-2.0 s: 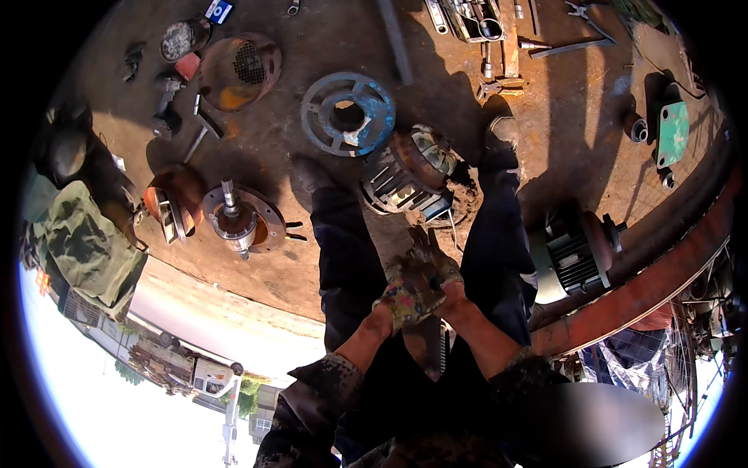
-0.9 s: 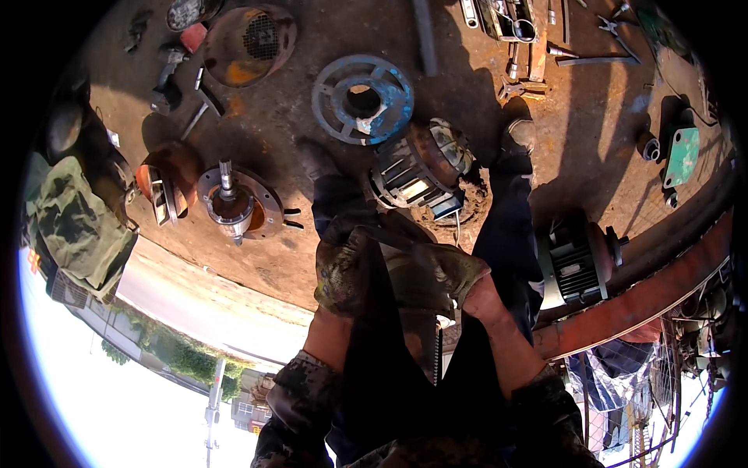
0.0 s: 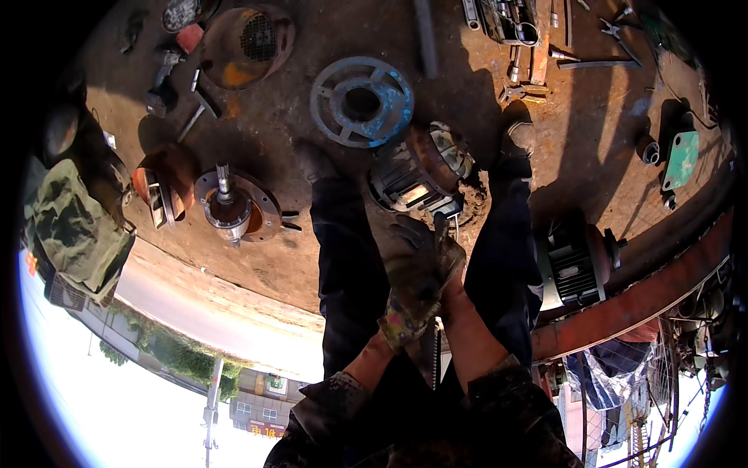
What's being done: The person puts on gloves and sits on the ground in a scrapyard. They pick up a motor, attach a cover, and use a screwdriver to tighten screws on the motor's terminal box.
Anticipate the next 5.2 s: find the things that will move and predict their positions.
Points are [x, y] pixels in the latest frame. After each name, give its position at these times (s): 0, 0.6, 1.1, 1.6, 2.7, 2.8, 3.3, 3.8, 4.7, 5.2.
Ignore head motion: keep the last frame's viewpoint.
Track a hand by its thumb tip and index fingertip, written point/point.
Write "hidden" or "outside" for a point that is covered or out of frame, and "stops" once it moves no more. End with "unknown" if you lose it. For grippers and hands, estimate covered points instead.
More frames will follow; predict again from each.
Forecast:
ribbed electric motor: [421, 171] [421, 171] [421, 171] [418, 172] [401, 181] [401, 187] [394, 196] [394, 192] [385, 202] [386, 200]
blue round metal flange: [361, 102] [361, 102] [359, 103] [371, 47] stops
left hand: [437, 296]/[436, 290] [435, 304]/[439, 293] [337, 139]/[341, 139] [312, 91]/[312, 83] [369, 180]/[364, 178] [359, 187]/[354, 189] [346, 198]/[358, 190] [344, 190]/[355, 181] [340, 193]/[352, 186] [343, 200]/[353, 189]
right hand: [433, 237]/[416, 222] [426, 228]/[407, 211] [478, 148]/[477, 141] [470, 140]/[457, 142] [463, 179]/[460, 170] [453, 176]/[449, 169] [414, 195]/[422, 186] [407, 215]/[421, 195] [434, 177]/[429, 180] [426, 178]/[425, 177]

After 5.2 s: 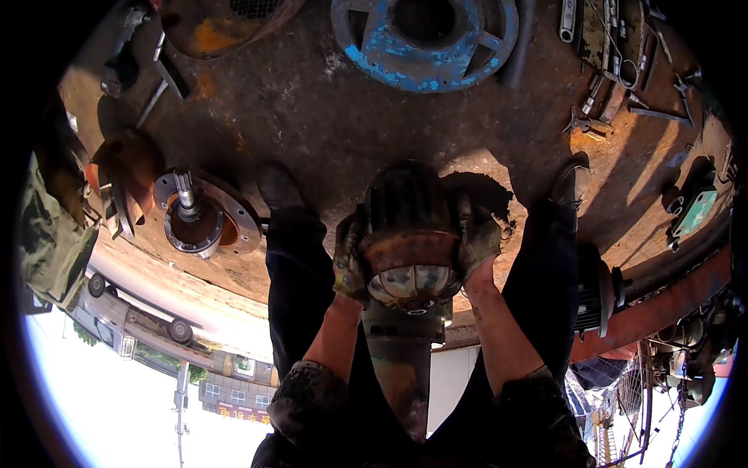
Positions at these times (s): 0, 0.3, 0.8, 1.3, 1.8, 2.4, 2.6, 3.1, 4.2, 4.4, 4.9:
left hand: [350, 230]/[361, 212] [344, 227]/[359, 210] [356, 234]/[359, 214] [353, 251]/[366, 236] [363, 258]/[369, 239] [355, 254]/[365, 239] [364, 252]/[370, 235] [353, 243]/[360, 227] [374, 262]/[371, 226] stops
right hand: [457, 210]/[454, 205] [462, 205]/[450, 200] [459, 211]/[456, 214] [471, 213]/[469, 221] [470, 221]/[464, 229] [472, 219]/[464, 229] [474, 216]/[470, 222] [472, 212]/[471, 213] [454, 235]/[455, 233] [463, 227]/[458, 229] [451, 241]/[452, 243]

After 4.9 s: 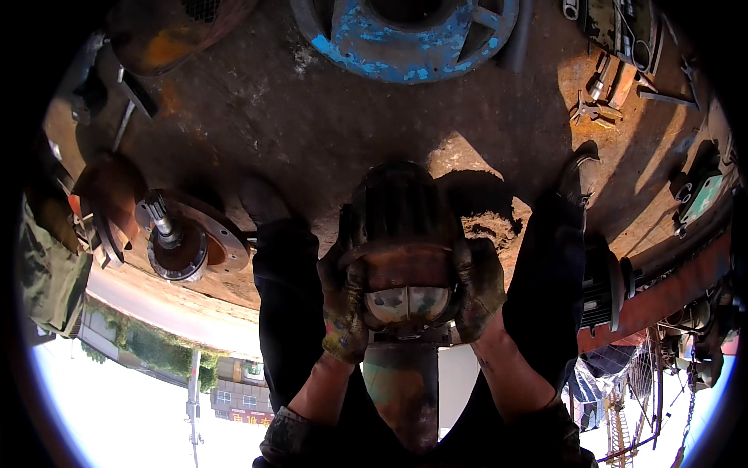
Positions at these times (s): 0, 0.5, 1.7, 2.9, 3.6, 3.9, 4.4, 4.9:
ribbed electric motor: [403, 248] [410, 245] [414, 245] [416, 244] [416, 241] [413, 242] [423, 243] [425, 240]
left hand: [364, 279]/[363, 241] [369, 276]/[372, 237] [369, 256]/[376, 235] [380, 253]/[365, 226] [372, 247]/[366, 224] [373, 249]/[367, 224] [398, 251]/[376, 224] [396, 254]/[375, 227]
right hand: [453, 249]/[455, 250] [474, 231]/[459, 238] [496, 226]/[449, 225] [482, 226]/[443, 224] [485, 219]/[451, 221] [483, 221]/[451, 221] [491, 221]/[456, 218] [495, 228]/[461, 225]

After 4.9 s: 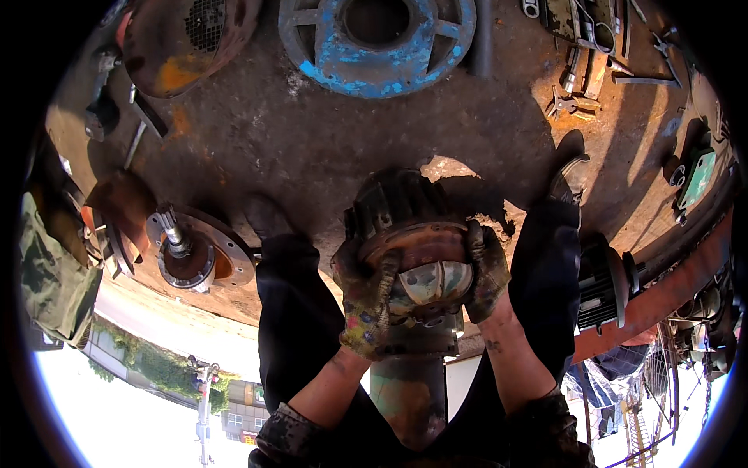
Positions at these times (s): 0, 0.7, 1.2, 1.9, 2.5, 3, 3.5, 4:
ribbed electric motor: [411, 243] [404, 250] [404, 250] [398, 248] [385, 247] [387, 247] [427, 225] [453, 219]
left hand: [386, 258]/[367, 235] [370, 265]/[357, 244] [380, 273]/[354, 246] [357, 252]/[356, 236] [329, 246]/[343, 229] [334, 242]/[344, 228] [419, 232]/[406, 214] [468, 268]/[450, 243]
right hand: [477, 227]/[445, 228] [461, 240]/[439, 238] [456, 238]/[447, 247] [429, 267]/[432, 250] [439, 283]/[444, 271] [439, 251]/[448, 224] [498, 206]/[486, 185] [510, 185]/[494, 172]

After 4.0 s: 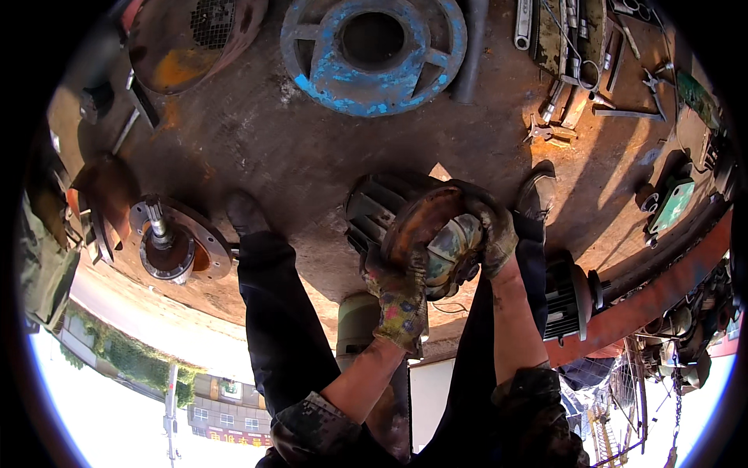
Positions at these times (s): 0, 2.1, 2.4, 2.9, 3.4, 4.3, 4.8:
ribbed electric motor: [418, 232] [464, 179] [451, 180] [451, 173] [438, 158] [443, 183] [441, 185]
left hand: [430, 278]/[415, 253] [312, 333]/[324, 320] [337, 345]/[333, 337] [380, 346]/[383, 325] [353, 354]/[352, 339] [145, 25]/[143, 7] unknown
right hand: [474, 203]/[461, 189] [500, 154]/[525, 153] [488, 156]/[510, 149] [478, 147]/[509, 139] [471, 145]/[499, 133] [478, 165]/[499, 149] [489, 172]/[506, 151]

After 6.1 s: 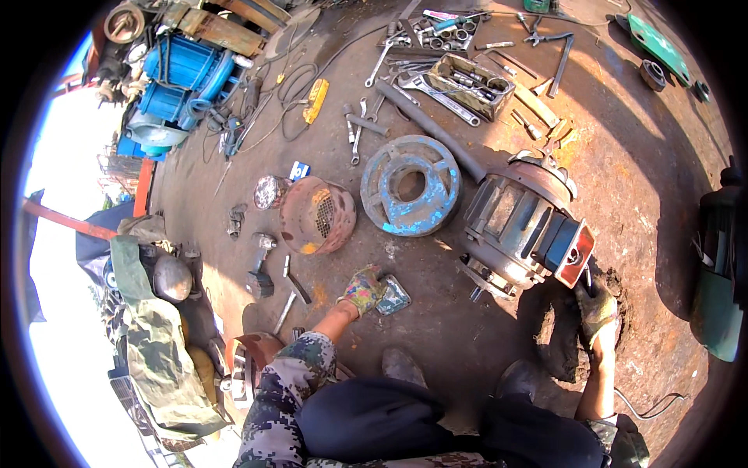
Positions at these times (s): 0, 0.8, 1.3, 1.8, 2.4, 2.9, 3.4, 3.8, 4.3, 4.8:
rusty fan cover with grille: [318, 215] [318, 215] [318, 215] [318, 215] [318, 215] [322, 218] [382, 291] [417, 322] [434, 339] [434, 339]
black power cable: [591, 287] [591, 300] [633, 294] [622, 283] [625, 323] stops
left hand: [383, 284]/[378, 272] [434, 274]/[432, 249] [415, 287]/[417, 271] [428, 278]/[424, 256] [361, 260]/[361, 262] [329, 256]/[329, 244] [379, 346]/[389, 331] [414, 370]/[425, 356] [441, 348]/[443, 342] [446, 338]/[448, 333]
right hand: [577, 286]/[582, 284] [577, 290]/[579, 294] [627, 292]/[632, 274] [606, 284]/[612, 257] [597, 280]/[599, 258] [618, 279]/[620, 259] [459, 343]/[456, 308] [468, 356]/[482, 306] [489, 355]/[498, 328] [481, 347]/[495, 320]

